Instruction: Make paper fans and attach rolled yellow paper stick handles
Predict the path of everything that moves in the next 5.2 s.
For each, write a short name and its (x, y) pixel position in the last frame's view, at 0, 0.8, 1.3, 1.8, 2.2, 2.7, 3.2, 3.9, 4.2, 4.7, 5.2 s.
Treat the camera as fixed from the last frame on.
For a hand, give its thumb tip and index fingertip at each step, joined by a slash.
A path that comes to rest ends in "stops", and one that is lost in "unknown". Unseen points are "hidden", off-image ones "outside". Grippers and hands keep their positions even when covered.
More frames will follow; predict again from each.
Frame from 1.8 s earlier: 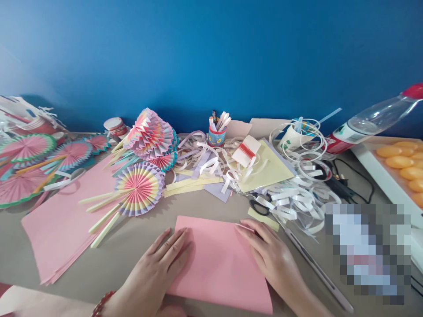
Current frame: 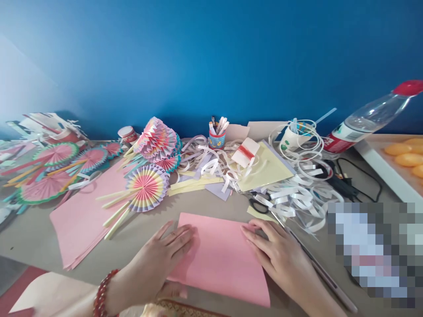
left hand: (187, 295)/(199, 239) (214, 293)/(223, 247) (216, 314)/(228, 254) (213, 315)/(227, 254) (214, 314)/(226, 254) (213, 314)/(226, 254) (213, 315)/(226, 253) outside/(228, 252) outside/(228, 251) outside/(227, 251) outside/(225, 251)
right hand: (255, 240)/(242, 233) (255, 239)/(243, 233) (254, 237)/(244, 225) (252, 238)/(241, 223) (251, 239)/(240, 226) (252, 238)/(240, 226) (252, 238)/(240, 226) (252, 235)/(242, 218) (251, 234)/(242, 218) (252, 233)/(242, 220) (234, 293)/(224, 275)

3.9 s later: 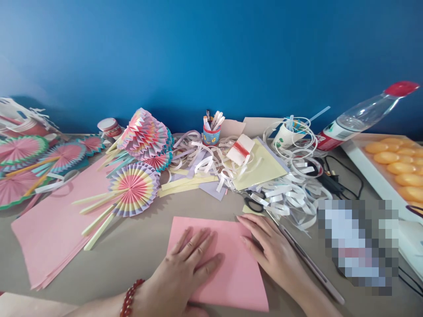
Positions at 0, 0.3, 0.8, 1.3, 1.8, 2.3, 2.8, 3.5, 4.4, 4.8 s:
pink paper sheet: (215, 261) (215, 261) (215, 261) (211, 256) (212, 260) (213, 261) (210, 261) (211, 260) (200, 245) (202, 248)
utility knife: (312, 265) (312, 265) (312, 265) (312, 265) (312, 265) (312, 265) (312, 265) (312, 265) (312, 265) (313, 256)
left hand: outside/(225, 256) outside/(225, 255) outside/(224, 254) outside/(221, 254) outside/(221, 256) (216, 296)/(221, 256) (186, 300)/(195, 251) outside/(206, 295) outside/(182, 269) (195, 261)/(206, 231)
right hand: (248, 235)/(238, 219) (247, 234)/(238, 219) (248, 234)/(238, 220) (233, 300)/(221, 281) outside/(216, 300) outside/(219, 308) outside/(219, 308) outside/(208, 300) (297, 291)/(290, 265) (324, 271)/(319, 260)

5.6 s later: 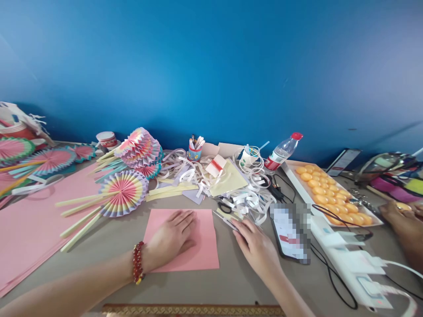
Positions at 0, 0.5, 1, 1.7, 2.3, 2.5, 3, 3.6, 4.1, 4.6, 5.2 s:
utility knife: (229, 224) (231, 225) (230, 224) (229, 231) (232, 255) (232, 257) (232, 264) (232, 267) (230, 271) (222, 274) (213, 277)
left hand: (196, 241)/(198, 220) (194, 238)/(194, 238) (198, 246)/(199, 222) (190, 237)/(200, 230) (197, 265)/(210, 240) (198, 287)/(215, 258) (193, 309)/(218, 267) (191, 312)/(219, 266) (191, 314)/(217, 258) stops
right hand: (238, 231)/(232, 221) (238, 231)/(231, 220) (238, 230)/(231, 221) (240, 238)/(231, 229) (246, 260)/(232, 250) (243, 261)/(231, 251) (244, 267)/(231, 260) (248, 274)/(231, 262) (243, 278)/(229, 264) (237, 282)/(225, 267) (226, 284)/(216, 269)

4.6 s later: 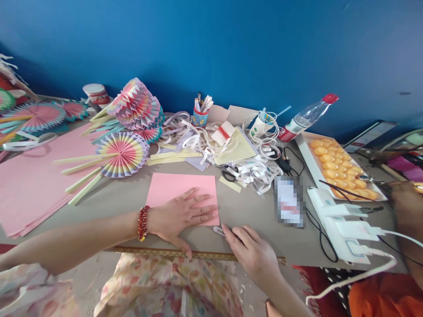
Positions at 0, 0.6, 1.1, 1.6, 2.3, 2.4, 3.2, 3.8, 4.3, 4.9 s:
utility knife: (225, 233) (217, 234) (212, 234) (211, 233) (206, 234) (204, 234) (186, 234) (173, 234) (163, 233) (232, 218)
left hand: (193, 257)/(218, 216) (193, 258)/(219, 217) (199, 239)/(217, 207) unknown
right hand: (235, 238)/(225, 227) (225, 239)/(217, 227) (222, 239)/(212, 227) (220, 238)/(210, 226) (217, 238)/(206, 227) (215, 238)/(205, 226) (198, 239)/(189, 227) (190, 239)/(178, 226) (181, 240)/(168, 225) (241, 229)/(233, 216)

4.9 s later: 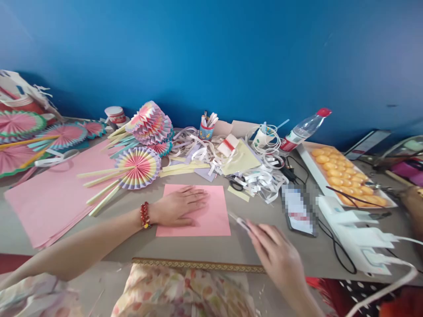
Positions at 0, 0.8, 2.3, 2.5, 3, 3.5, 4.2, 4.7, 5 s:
pink paper sheet: (194, 210) (195, 215) (206, 210) (210, 212) (204, 211) (209, 210) (218, 200) (214, 200) (214, 200)
pink paper half sheet: hidden hidden (150, 214) (150, 212) (136, 211) (140, 197) (146, 200) stops
utility knife: (243, 225) (273, 213) stops
left hand: (195, 225)/(210, 203) (196, 243)/(204, 217) (147, 243)/(157, 228) (155, 235)/(164, 214) (162, 221)/(169, 201) (160, 215)/(167, 196) (180, 218)/(196, 203) (183, 205)/(193, 194) (204, 168)/(207, 157)
right hand: (253, 237)/(244, 224) (226, 224)/(220, 221) (231, 225)/(228, 207) (231, 226)/(231, 207) (233, 226)/(228, 208) (235, 219)/(229, 204) (243, 161)/(234, 159) (244, 153)/(240, 156) (235, 162)/(231, 156)

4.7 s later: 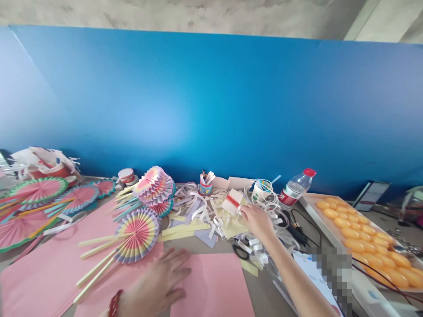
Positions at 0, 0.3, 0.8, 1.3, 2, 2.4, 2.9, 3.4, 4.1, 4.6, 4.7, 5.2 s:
white tape roll: (189, 191) (189, 191) (189, 191) (192, 197) (206, 211) (210, 225) (233, 232) (239, 244) (242, 246) (238, 247) (238, 247) (231, 249)
tangle of white paper strips: (200, 211) (200, 211) (200, 211) (206, 216) (209, 230) (206, 225) (205, 216) (207, 212) (191, 195) (188, 194) stops
left hand: (181, 287)/(192, 270) (205, 232)/(207, 217) (191, 209)/(189, 207) (189, 192)/(188, 200) (205, 206)/(202, 209) (215, 222)/(207, 227) (199, 198)/(202, 199) (208, 213)/(209, 211) (197, 213)/(204, 209) (198, 219)/(199, 219) (195, 214)/(199, 215) (213, 269)/(224, 255)
right hand: (244, 212)/(241, 214) (237, 222)/(232, 214) (233, 221)/(229, 216) (237, 226)/(231, 222) (209, 226)/(210, 226) (216, 240)/(223, 247) (241, 239)/(237, 247) (244, 251)/(242, 260) (247, 255)/(245, 263) (245, 255)/(242, 264) (246, 255)/(242, 262) (247, 254)/(240, 258)

